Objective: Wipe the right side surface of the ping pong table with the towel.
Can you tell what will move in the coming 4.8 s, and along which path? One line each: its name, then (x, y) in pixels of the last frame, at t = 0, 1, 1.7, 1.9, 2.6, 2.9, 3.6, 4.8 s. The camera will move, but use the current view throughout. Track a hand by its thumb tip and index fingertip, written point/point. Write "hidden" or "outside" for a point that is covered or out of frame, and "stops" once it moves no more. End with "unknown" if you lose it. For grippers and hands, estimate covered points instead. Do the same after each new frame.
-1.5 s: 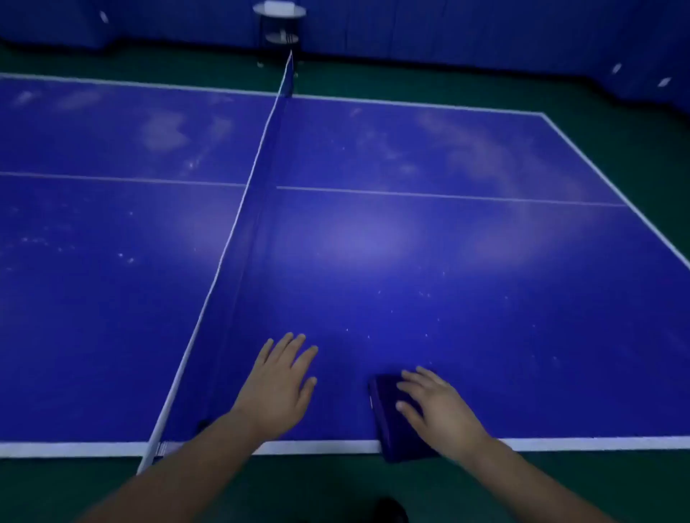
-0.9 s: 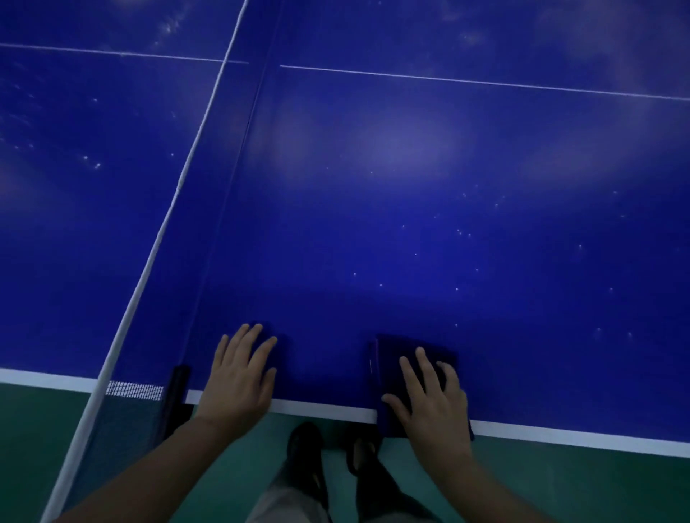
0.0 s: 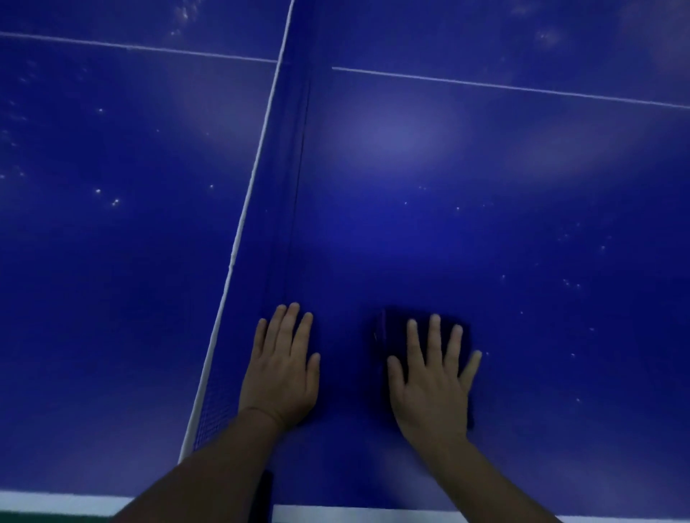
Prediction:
folded dark purple towel: (426, 369) (414, 268) (395, 242) (403, 164) (405, 139) (365, 127) (440, 97) (509, 133)
left hand: (314, 352)/(303, 316) (314, 295)/(303, 266) (326, 244)/(316, 219) (326, 242)/(317, 217) (334, 193)/(324, 173) (335, 193)/(324, 173) (338, 194)/(326, 172) (426, 172)/(411, 152)
right hand: (394, 357)/(416, 325) (375, 255)/(400, 229) (369, 249)/(372, 218) (368, 161)/(387, 135) (380, 136)/(385, 112) (336, 129)/(338, 104) (410, 92)/(424, 69) (486, 125)/(488, 103)

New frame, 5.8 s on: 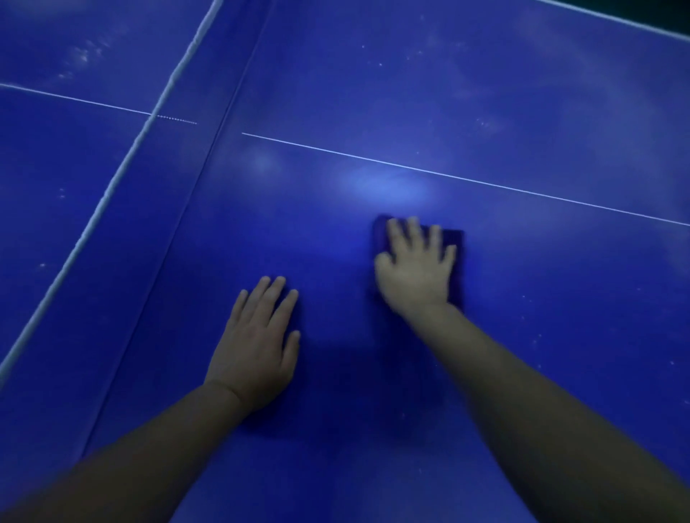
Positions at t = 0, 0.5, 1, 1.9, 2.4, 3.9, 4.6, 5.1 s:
folded dark purple towel: (419, 264) (404, 286) (393, 411) outside outside (600, 521) (524, 412) (519, 366)
left hand: (296, 331)/(290, 295) (297, 363)/(289, 320) (299, 400)/(291, 354) outside/(250, 487) outside outside/(426, 466) (439, 412)/(426, 365) (445, 360)/(433, 322)
right hand: (383, 254)/(392, 222) (369, 281)/(373, 244) (348, 417)/(343, 364) outside/(294, 509) outside (552, 500)/(545, 445) (482, 407)/(475, 363) (483, 371)/(469, 332)

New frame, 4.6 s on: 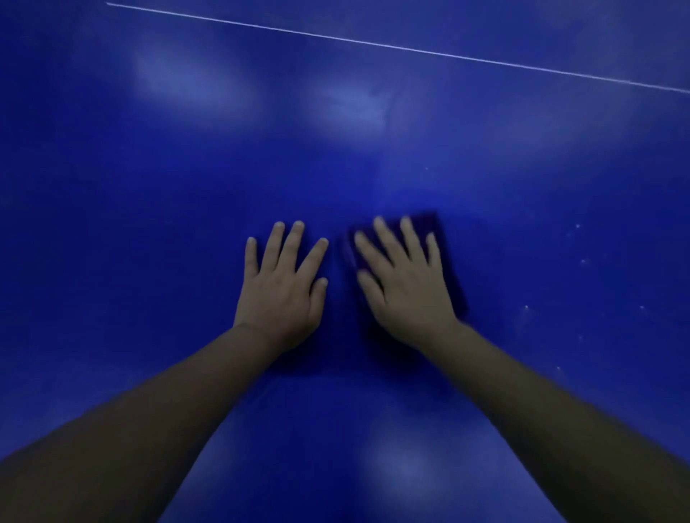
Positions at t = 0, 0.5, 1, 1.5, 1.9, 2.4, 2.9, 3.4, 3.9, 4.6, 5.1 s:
folded dark purple towel: (406, 275) (408, 234) (453, 181) (454, 104) (454, 109) (515, 120) (555, 106) (574, 106) (558, 135) (556, 280) (579, 294)
left hand: (321, 280)/(316, 242) (330, 233)/(326, 201) (343, 183)/(339, 154) (353, 160)/(347, 130) (357, 155)/(349, 128) (376, 154)/(365, 128) (428, 174)/(418, 148) (429, 174)/(418, 147) (440, 193)/(425, 163) (444, 251)/(428, 217) (451, 307)/(432, 268)
right hand: (364, 273)/(365, 236) (371, 242)/(363, 208) (420, 186)/(412, 157) (423, 94)/(432, 69) (425, 100)/(425, 75) (484, 109)/(487, 86) (525, 91)/(536, 69) (542, 91)/(554, 69) (522, 123)/(532, 98) (523, 295)/(502, 264) (540, 293)/(529, 256)

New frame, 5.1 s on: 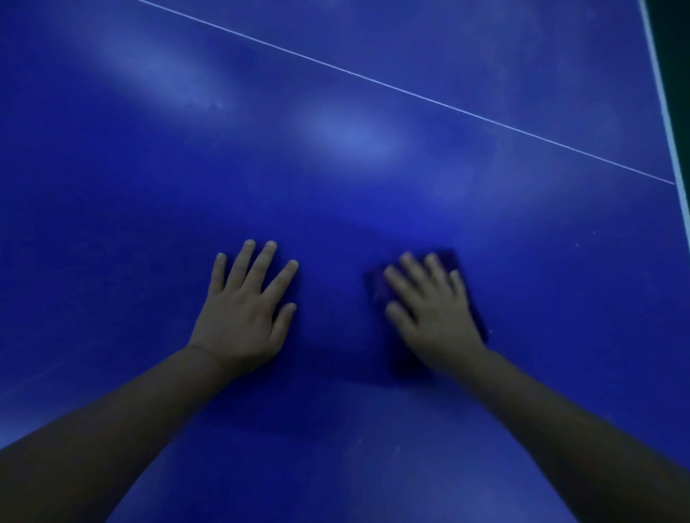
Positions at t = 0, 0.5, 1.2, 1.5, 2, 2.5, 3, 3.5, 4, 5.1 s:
folded dark purple towel: (427, 307) (409, 345) outside (375, 481) (433, 501) (475, 486) (490, 511) (481, 422) (477, 377) (526, 243)
left hand: (290, 303)/(288, 263) (273, 364)/(275, 316) (250, 462)/(253, 400) (264, 480)/(263, 416) (321, 482)/(316, 425) (381, 470)/(368, 417) (404, 455)/(390, 404) (415, 405)/(408, 360) (407, 331)/(403, 294) (436, 223)/(426, 197)
right hand: (390, 302)/(389, 266) (371, 326)/(380, 290) outside/(308, 505) (329, 455)/(351, 407) (391, 482)/(402, 430) (432, 482)/(433, 430) (447, 522)/(439, 469) (444, 423)/(438, 379) (442, 378)/(434, 338) (499, 247)/(485, 221)

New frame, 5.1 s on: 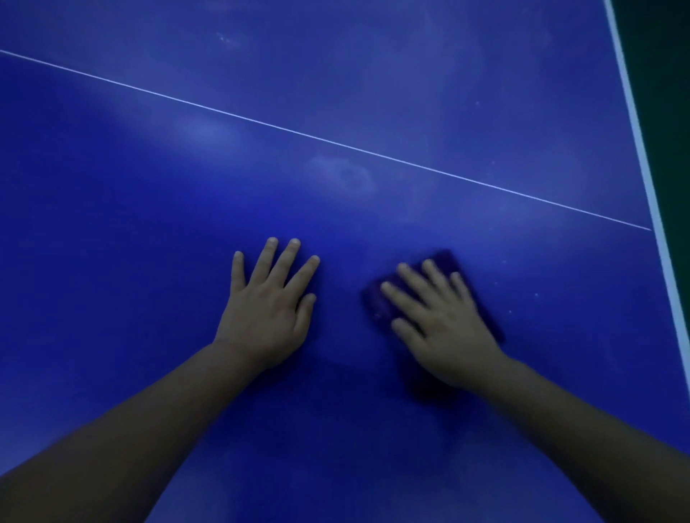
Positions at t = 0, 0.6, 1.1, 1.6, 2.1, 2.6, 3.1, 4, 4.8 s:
folded dark purple towel: (432, 315) (457, 213) (428, 181) (492, 210) (532, 220) (562, 252) (559, 327) outside outside
left hand: (310, 293)/(311, 257) (319, 279)/(318, 243) (325, 267)/(325, 230) (340, 259)/(339, 225) (384, 275)/(381, 241) (397, 307)/(389, 270) (387, 373)/(380, 329) outside/(376, 500) outside
right hand: (397, 320)/(388, 284) (426, 197)/(433, 174) (393, 168)/(399, 144) (459, 196)/(469, 173) (500, 201)/(511, 180) (530, 234)/(537, 210) (521, 307)/(519, 275) outside outside

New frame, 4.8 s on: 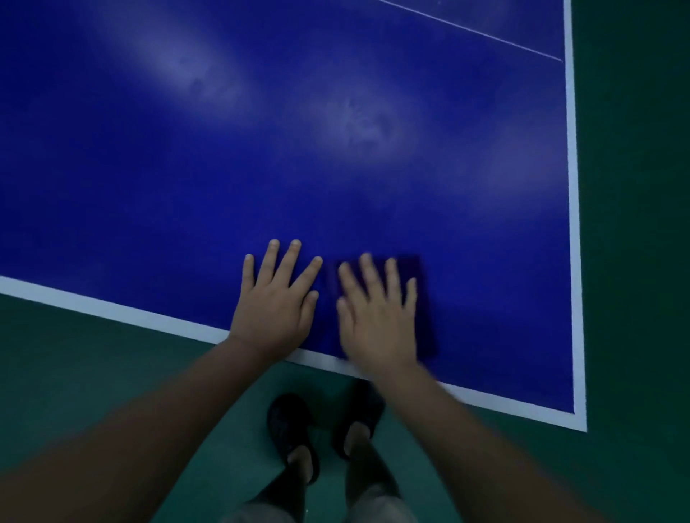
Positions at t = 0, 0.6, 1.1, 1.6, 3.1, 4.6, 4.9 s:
folded dark purple towel: (381, 311) (448, 360) (504, 375) (544, 378) (494, 227) (495, 89) (552, 101)
left hand: (313, 291)/(312, 259) (366, 313)/(363, 280) (412, 309)/(406, 278) (450, 301)/(443, 270) (434, 203)/(427, 181) (441, 126)/(436, 112) (441, 120)/(437, 106)
right hand: (343, 299)/(347, 267) (409, 359)/(410, 322) (469, 369)/(464, 335) (503, 375)/(497, 340) (461, 223)/(459, 196) (472, 73)/(477, 57) (533, 83)/(539, 73)

